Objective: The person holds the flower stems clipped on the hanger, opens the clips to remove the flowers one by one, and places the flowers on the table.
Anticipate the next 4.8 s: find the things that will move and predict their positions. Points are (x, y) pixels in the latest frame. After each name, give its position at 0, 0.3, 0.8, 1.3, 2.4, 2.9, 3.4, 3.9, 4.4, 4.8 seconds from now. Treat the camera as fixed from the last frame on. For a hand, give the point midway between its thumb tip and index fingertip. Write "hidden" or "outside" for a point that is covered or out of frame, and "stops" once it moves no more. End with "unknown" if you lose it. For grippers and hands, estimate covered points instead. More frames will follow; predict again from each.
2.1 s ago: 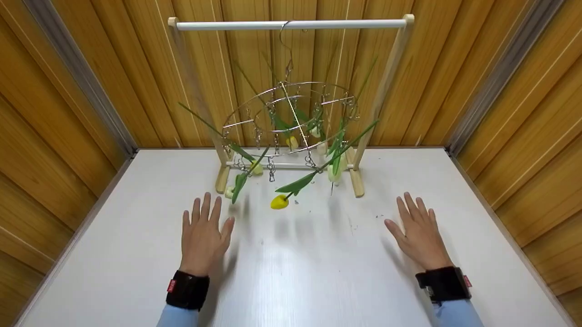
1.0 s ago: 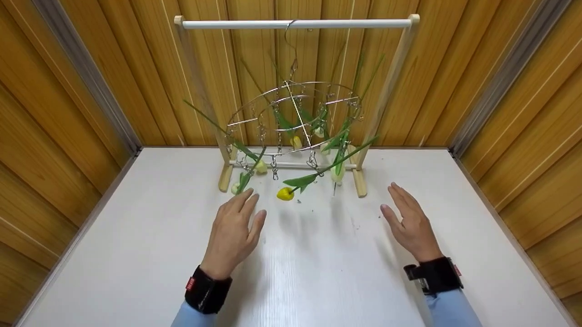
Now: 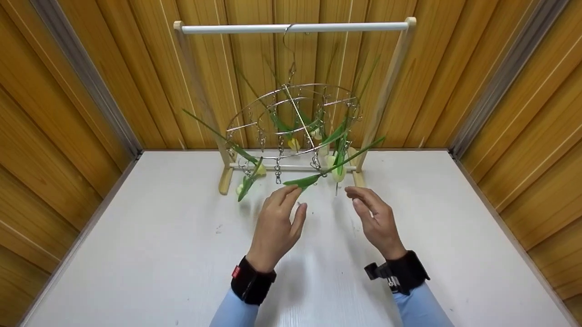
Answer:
yellow artificial tulip: (322, 174) (322, 174) (322, 174) (320, 176) (327, 179) (321, 182) (308, 181) (303, 181) stops
left hand: (308, 199) (310, 196) (314, 191) (317, 187) (328, 190) (324, 194) (320, 193) (311, 191) (315, 198) (317, 198)
right hand: (356, 197) (346, 189) (335, 183) (329, 185) (327, 187) (329, 187) (321, 183) (317, 165) (309, 165) (310, 167)

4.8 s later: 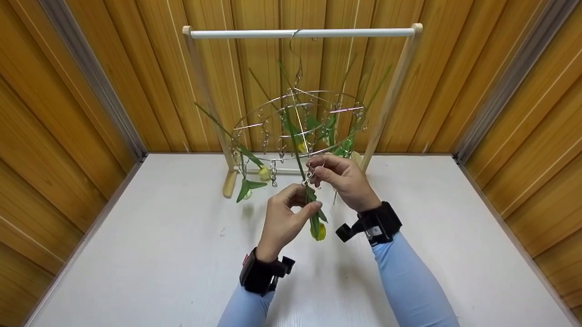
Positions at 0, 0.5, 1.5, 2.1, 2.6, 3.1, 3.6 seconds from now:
left hand: (323, 203) (315, 197) (315, 192) (316, 192) (316, 192) (314, 193) (309, 192)

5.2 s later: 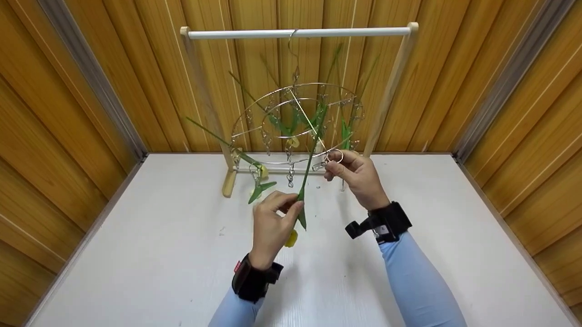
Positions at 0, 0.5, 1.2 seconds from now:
yellow artificial tulip: (302, 191) (296, 198) (289, 203)
left hand: (308, 203) (302, 211) (293, 216)

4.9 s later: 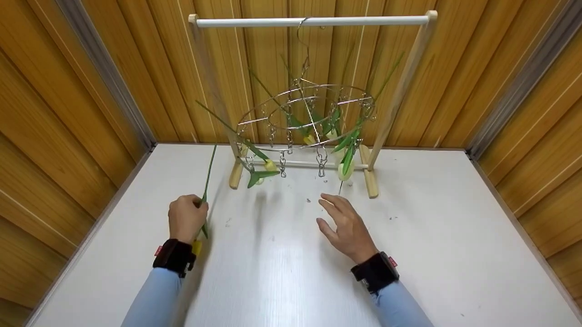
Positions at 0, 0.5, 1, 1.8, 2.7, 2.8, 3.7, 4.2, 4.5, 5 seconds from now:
white artificial tulip: (253, 173) (253, 173) (253, 173) (253, 173) (253, 173) (253, 173) (253, 173) (253, 173) (267, 192) (277, 198)
left hand: (210, 207) (209, 210) (206, 210) (208, 210) (228, 192) (234, 191) (278, 187) (284, 187) (292, 192) (304, 199)
right hand: (323, 212) (319, 216) (318, 218) (317, 219) (318, 219) (318, 219) (319, 210) (318, 198) stops

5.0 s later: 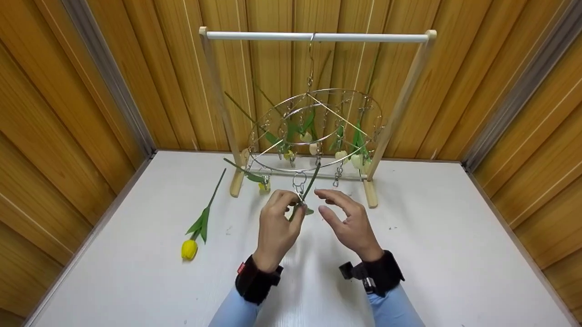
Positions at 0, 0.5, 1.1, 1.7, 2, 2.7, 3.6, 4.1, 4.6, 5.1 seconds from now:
right hand: (323, 202) (324, 200) (327, 197) (323, 192) stops

